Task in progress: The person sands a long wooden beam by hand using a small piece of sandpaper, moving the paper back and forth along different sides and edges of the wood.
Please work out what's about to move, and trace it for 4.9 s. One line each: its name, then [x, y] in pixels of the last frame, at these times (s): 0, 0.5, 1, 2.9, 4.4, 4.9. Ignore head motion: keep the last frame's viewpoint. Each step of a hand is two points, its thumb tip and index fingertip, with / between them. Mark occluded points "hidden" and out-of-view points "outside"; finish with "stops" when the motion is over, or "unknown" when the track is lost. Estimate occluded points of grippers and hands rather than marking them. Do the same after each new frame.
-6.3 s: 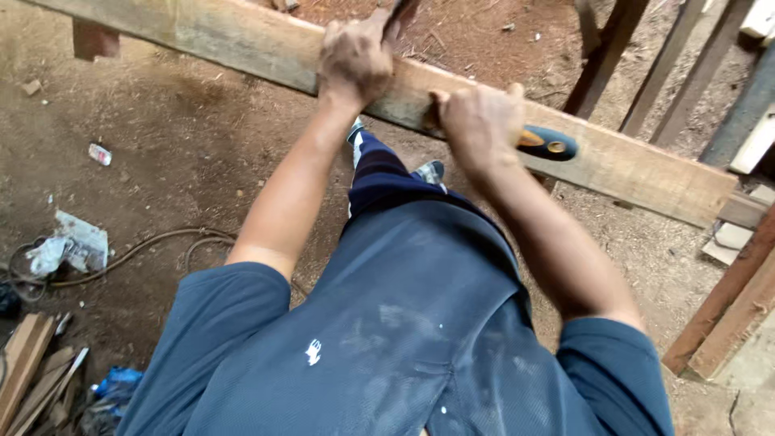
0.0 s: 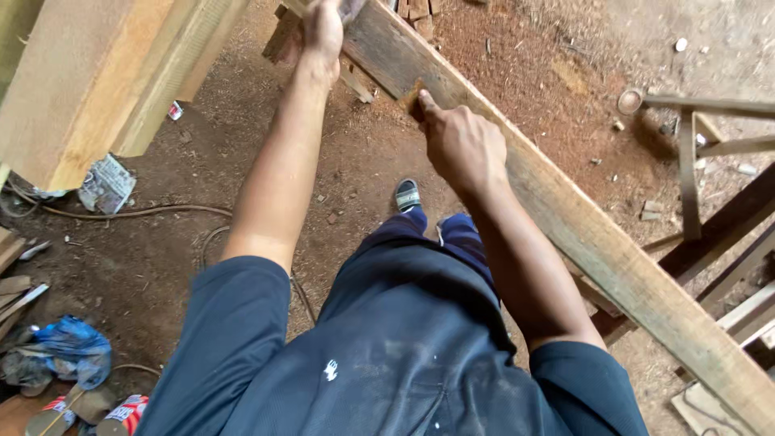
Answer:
long wooden beam: [539, 188] [562, 222] [589, 264] [607, 289] hidden [580, 256]
folded piece of sandpaper: [351, 10] [445, 76] [550, 150] hidden hidden [568, 169]
putty knife with blue and orange handle: [421, 109] [382, 102] [558, 316] [576, 346] [413, 159] [528, 283]
right hand: [434, 114]/[423, 87] [388, 132]/[382, 91] [542, 320]/[560, 302] [574, 341]/[603, 334] [421, 177]/[435, 161] [533, 273]/[555, 273]

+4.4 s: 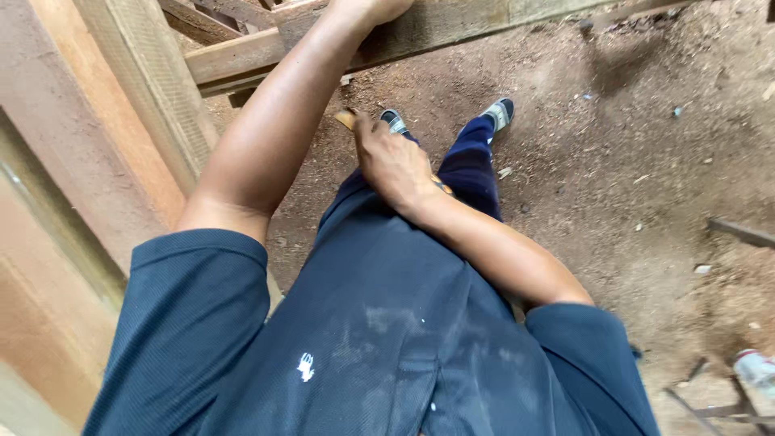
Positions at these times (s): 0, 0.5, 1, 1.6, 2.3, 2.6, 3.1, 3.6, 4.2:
long wooden beam: hidden [582, 17] [672, 11] [700, 43] [684, 47] [685, 49] [700, 56] [712, 63] [766, 113]
folded piece of sandpaper: hidden outside outside [570, 7] [578, 10] [575, 14] [572, 39] [538, 51] outside
putty knife with blue and orange handle: [369, 136] [566, 96] [640, 101] [598, 114] [631, 121] [636, 120] outside outside outside
right hand: [390, 138]/[384, 115] [559, 85]/[580, 58] [635, 93]/[647, 87] [594, 109]/[596, 119] [613, 113]/[626, 118] [619, 111]/[636, 110] [756, 89]/[769, 115] outside outside

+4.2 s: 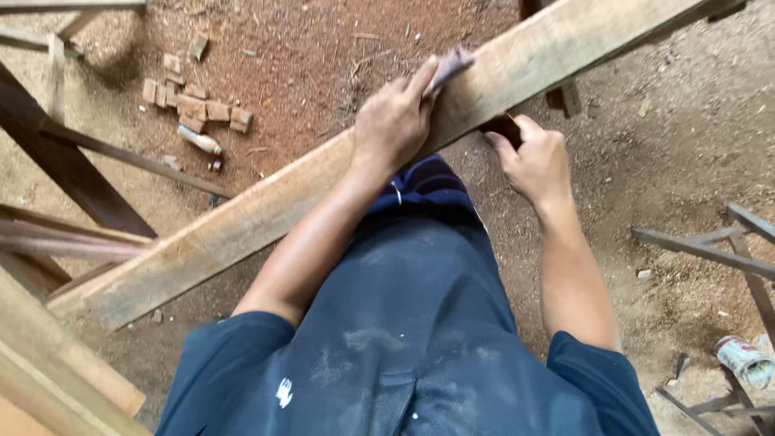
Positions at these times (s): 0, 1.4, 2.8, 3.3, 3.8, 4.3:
long wooden beam: [442, 109] [429, 84] [421, 86] [423, 87] [427, 84] [387, 104]
folded piece of sandpaper: [449, 69] [394, 63] [395, 65] [397, 65] [408, 63] [411, 71]
putty knife with blue and orange handle: [509, 131] [737, 40] outside [673, 19] outside hidden
left hand: [434, 91]/[432, 57] [391, 70]/[392, 48] [392, 74]/[394, 50] [394, 76]/[396, 49] [406, 67]/[406, 46] [394, 87]/[402, 56]
right hand: [489, 129]/[500, 127] outside outside [643, 18]/outside outside outside

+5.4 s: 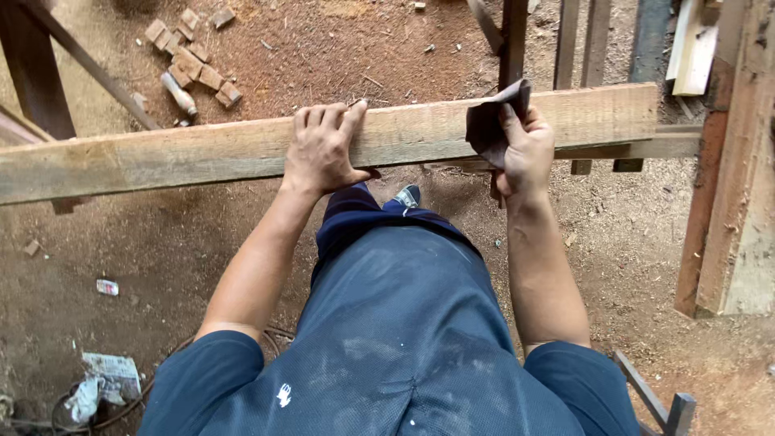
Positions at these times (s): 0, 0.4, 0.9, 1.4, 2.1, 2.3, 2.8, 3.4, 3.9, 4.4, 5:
long wooden beam: [321, 143] [325, 138] [327, 142] [334, 136] [352, 127] [357, 128] [361, 124] [360, 122] [348, 126] [347, 126] [339, 125]
folded piece of sandpaper: [494, 122] [525, 118] [476, 145] [503, 135] [498, 124] [649, 129] [648, 119] [661, 119] [558, 130] [648, 127] [586, 129]
left hand: [370, 183]/[359, 101] [364, 177]/[357, 102] [364, 178]/[359, 104] [364, 181]/[361, 106] [461, 165]/[473, 86] [454, 173]/[469, 88] [454, 170]/[468, 88] [452, 172]/[471, 90] [454, 172]/[470, 88] [455, 172]/[473, 89] [448, 170]/[466, 88]
right hand: [511, 104]/[504, 107] [523, 110]/[529, 98] [438, 149]/[438, 126] [481, 143]/[478, 107] [461, 154]/[494, 106] [602, 135]/[655, 108] [576, 125]/[655, 98] [589, 126]/[661, 104] [506, 158]/[582, 112] [552, 145]/[640, 114] [520, 158]/[595, 115]

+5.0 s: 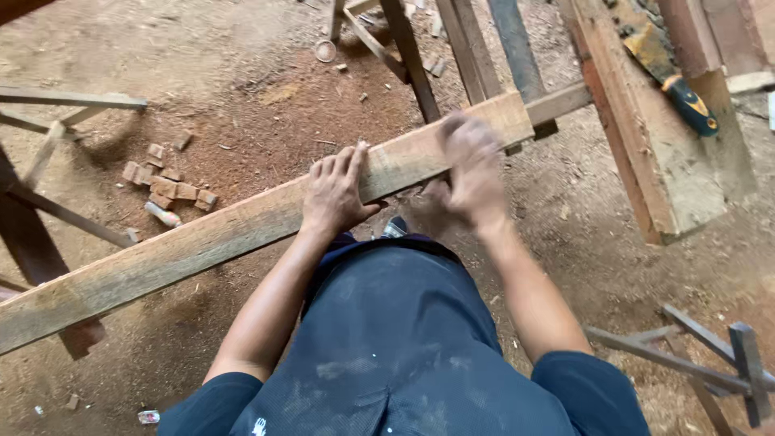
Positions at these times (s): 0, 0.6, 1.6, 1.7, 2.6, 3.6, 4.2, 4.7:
long wooden beam: [266, 218] [268, 208] [264, 234] [293, 211] [255, 211] [264, 203] [269, 212] [291, 204]
folded piece of sandpaper: [464, 133] [390, 154] [429, 150] [426, 145] [300, 186] [345, 155] [308, 191] [259, 232]
left hand: [380, 211]/[359, 142] [394, 196]/[394, 150] [432, 164]/[426, 140] [431, 158]/[428, 134] [306, 184]/[315, 183] [333, 155]/[349, 139] [299, 198]/[304, 182] [250, 233]/[257, 219]
right hand: [422, 180]/[469, 118] [384, 214]/[388, 168] [449, 90]/[462, 97] [441, 87]/[466, 94] [393, 163]/[370, 104] [396, 159]/[363, 96] [411, 151]/[384, 88] [315, 229]/[280, 166]

